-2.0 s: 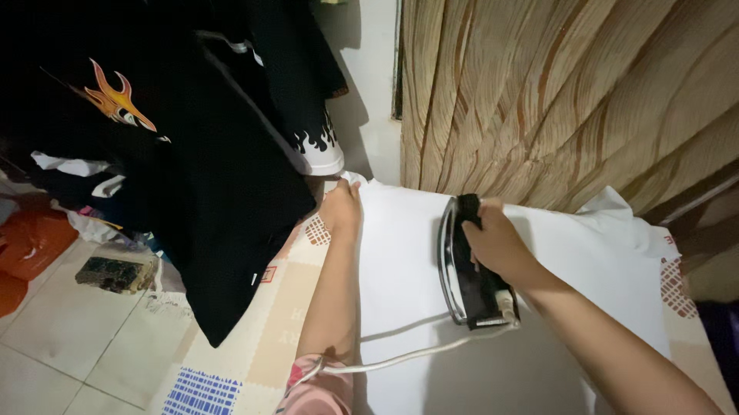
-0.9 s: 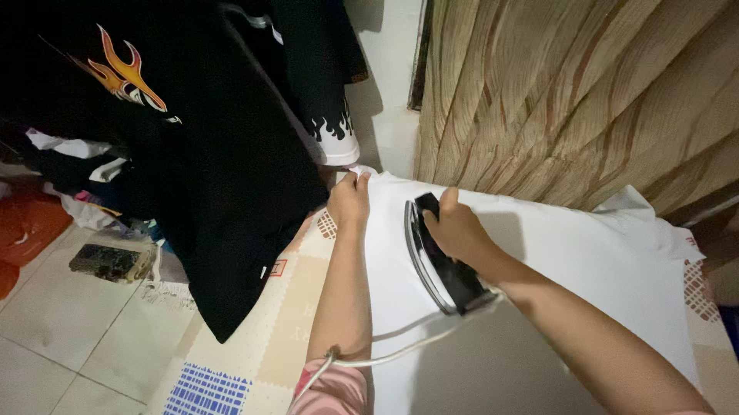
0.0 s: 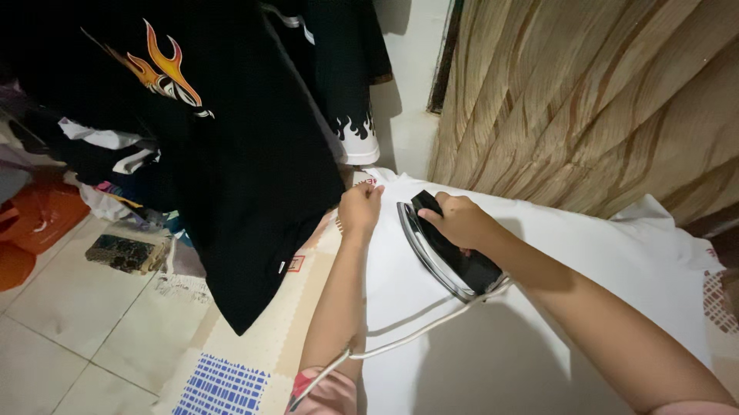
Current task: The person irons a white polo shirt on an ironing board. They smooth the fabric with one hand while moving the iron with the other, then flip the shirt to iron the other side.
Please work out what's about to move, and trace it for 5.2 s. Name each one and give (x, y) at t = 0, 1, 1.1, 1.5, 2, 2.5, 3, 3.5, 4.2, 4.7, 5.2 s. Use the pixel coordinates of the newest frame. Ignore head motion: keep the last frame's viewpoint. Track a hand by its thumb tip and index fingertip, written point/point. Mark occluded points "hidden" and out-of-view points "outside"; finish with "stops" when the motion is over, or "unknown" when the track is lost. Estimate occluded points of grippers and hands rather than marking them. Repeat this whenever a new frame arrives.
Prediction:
black and silver clothes iron: (448, 249) (434, 241) (433, 241) (424, 240) (423, 240) (421, 243) (421, 245) (420, 242) (429, 248) (432, 251) (428, 219)
white polo shirt: (531, 314) (534, 314) (534, 313) (533, 313) (535, 319) (536, 325) (535, 337) (534, 320) (529, 321) (527, 324) (523, 320)
left hand: (381, 187)/(373, 195) (378, 198)/(372, 204) (378, 202)/(373, 207) (374, 221)/(365, 227) (370, 248)/(364, 253) (367, 249)/(359, 259) (388, 352)/(383, 324) (373, 250)/(361, 258) (367, 257)/(358, 271) (354, 279)/(350, 297) (352, 279)/(349, 299)
right hand: (420, 211)/(438, 212) (411, 197)/(429, 211) (406, 198)/(423, 209) (398, 200)/(413, 207) (395, 201)/(416, 196) (387, 204)/(419, 213) (386, 201)/(416, 210) (389, 197)/(417, 210) (393, 216)/(429, 221) (392, 240)/(419, 231) (389, 191)/(422, 192)

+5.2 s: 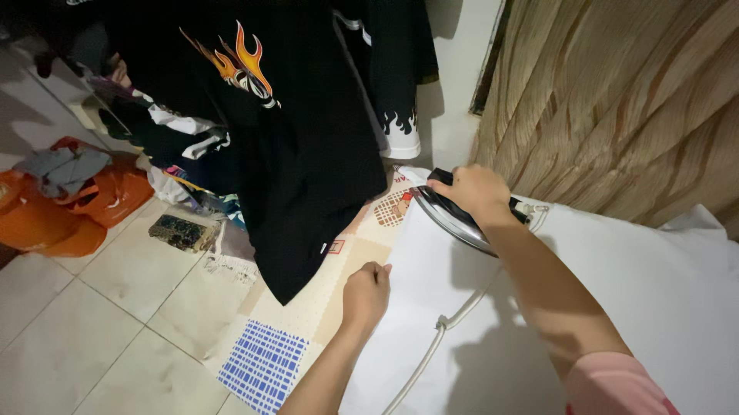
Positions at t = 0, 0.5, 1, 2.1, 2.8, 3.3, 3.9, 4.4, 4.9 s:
black and silver clothes iron: (464, 214) (463, 242) (459, 260) (454, 276) (463, 258) (454, 275) (444, 267) (456, 232) (443, 276)
white polo shirt: (557, 316) (557, 318) (561, 323) (564, 336) (561, 334) (562, 329) (558, 325) (557, 325) (562, 329)
left hand: (387, 265)/(383, 283) (389, 267)/(384, 283) (385, 279)/(379, 296) (364, 362)/(348, 365) (431, 339)/(404, 295) (378, 307)/(369, 307) (371, 309)/(366, 319) (377, 322)/(367, 330) (360, 354)/(347, 362)
right hand: (428, 185)/(459, 189) (425, 225)/(451, 222) (417, 244)/(444, 240) (411, 252)/(445, 254) (420, 234)/(454, 238) (414, 260)/(448, 252) (402, 251)/(438, 251) (410, 209)/(443, 205) (399, 257)/(436, 258)

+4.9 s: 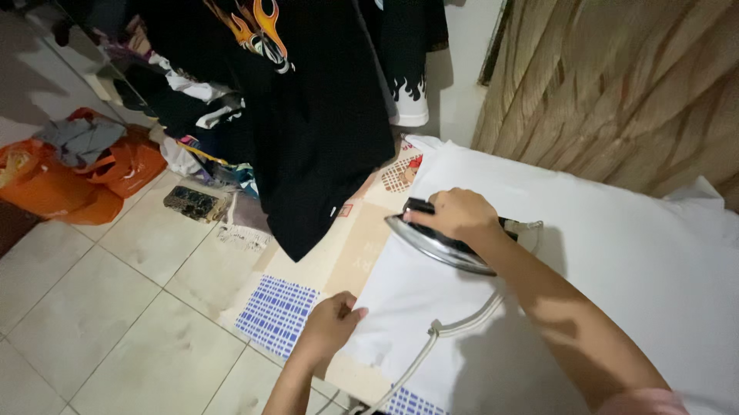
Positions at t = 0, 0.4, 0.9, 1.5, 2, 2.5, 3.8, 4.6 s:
black and silver clothes iron: (448, 237) (466, 248) (470, 247) (464, 291) (456, 274) (431, 294) (407, 321) (397, 330)
white polo shirt: (560, 288) (560, 297) (560, 297) (564, 295) (549, 284) (538, 274) (519, 265) (519, 265)
left hand: (367, 308)/(355, 315) (425, 364)/(425, 318) (455, 392)/(454, 383) (371, 304)/(362, 300) (352, 322)/(349, 334) (347, 330)/(345, 332) (344, 335)/(334, 338) (336, 340)/(325, 347)
right hand: (406, 218)/(441, 221) (427, 229)/(452, 224) (428, 228)/(455, 224) (422, 291)/(445, 286) (414, 257)/(446, 258) (395, 287)/(426, 275) (369, 321)/(398, 311) (360, 333)/(392, 322)

